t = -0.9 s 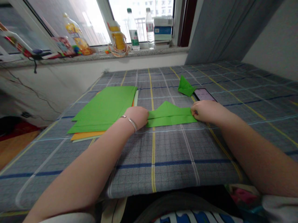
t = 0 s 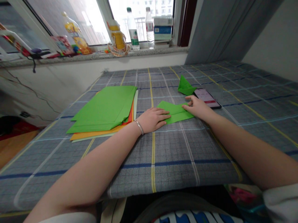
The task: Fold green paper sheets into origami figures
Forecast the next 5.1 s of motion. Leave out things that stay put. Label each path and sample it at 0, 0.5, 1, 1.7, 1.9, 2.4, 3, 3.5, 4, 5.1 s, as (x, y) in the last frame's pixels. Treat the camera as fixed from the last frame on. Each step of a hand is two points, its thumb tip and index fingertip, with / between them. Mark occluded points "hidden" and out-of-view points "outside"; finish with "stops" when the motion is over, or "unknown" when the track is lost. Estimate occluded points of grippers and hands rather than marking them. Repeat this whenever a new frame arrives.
green paper sheet with folded triangular peak: (170, 113) (173, 109) (174, 110) (169, 114) (171, 116) (171, 112) (172, 106) (171, 102) (170, 106) (170, 117)
left hand: (167, 123)/(171, 117) (167, 124)/(172, 111) (162, 114)/(167, 109) (161, 108)/(165, 108) (164, 111)/(168, 111) (170, 124)/(176, 113) (165, 113)/(167, 106) (157, 104)/(158, 104) (153, 102)/(154, 100) (158, 112)/(159, 109)
right hand: (182, 106)/(185, 99) (186, 100)/(184, 97) (186, 108)/(183, 104) (178, 116)/(174, 108) (182, 112)/(174, 104) (186, 105)/(181, 103) (181, 106)/(179, 105) (185, 101)/(183, 97) (185, 99)/(184, 96) (183, 109)/(183, 110)

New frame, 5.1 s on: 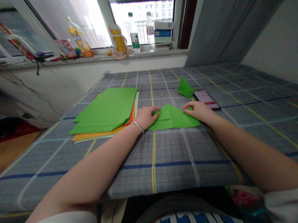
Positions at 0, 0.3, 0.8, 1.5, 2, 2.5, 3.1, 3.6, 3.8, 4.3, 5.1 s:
green paper sheet with folded triangular peak: (170, 118) (170, 118) (170, 118) (170, 115) (170, 113) (170, 113) stops
left hand: (159, 114)/(159, 110) (160, 116)/(163, 113) (167, 127)/(171, 120) (169, 126)/(169, 122) (167, 120)/(161, 117) (165, 118)/(162, 117) (166, 119)/(162, 118) (166, 121)/(165, 118) (165, 121)/(163, 118) (163, 116)/(160, 115) (161, 120)/(155, 113)
right hand: (184, 111)/(183, 111) (180, 114)/(178, 111) (176, 128)/(171, 119) (178, 125)/(176, 124) (177, 116)/(178, 117) (176, 113)/(178, 113) (176, 120)/(176, 116) (175, 120)/(176, 121) (176, 118)/(176, 119) (173, 114)/(175, 113) (172, 114)/(175, 113)

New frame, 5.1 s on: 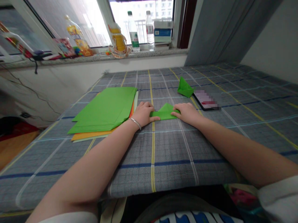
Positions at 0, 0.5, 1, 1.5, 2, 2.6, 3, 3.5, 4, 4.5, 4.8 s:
left hand: (160, 119)/(154, 113) (153, 120)/(150, 115) (149, 122)/(145, 119) (163, 117)/(165, 109) (171, 128)/(174, 116) (171, 129)/(175, 118) (171, 129)/(175, 118) (171, 129)/(175, 119) (170, 128)/(174, 119) (171, 129)/(174, 120) (169, 126)/(172, 120)
right hand: (171, 113)/(174, 112) (172, 113)/(174, 112) (172, 113)/(174, 112) (172, 113)/(174, 112) (184, 110)/(181, 109) (187, 109)/(183, 108) (178, 117)/(177, 119) (185, 116)/(186, 120) (194, 114)/(194, 118) (192, 105)/(190, 107) (176, 116)/(175, 116)

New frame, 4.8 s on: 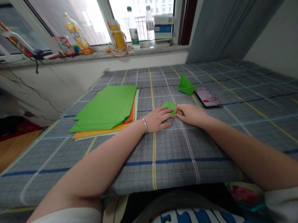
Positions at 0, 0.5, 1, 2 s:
left hand: (170, 124)/(173, 118) (164, 119)/(165, 120) (152, 120)/(153, 122) (152, 114)/(153, 113)

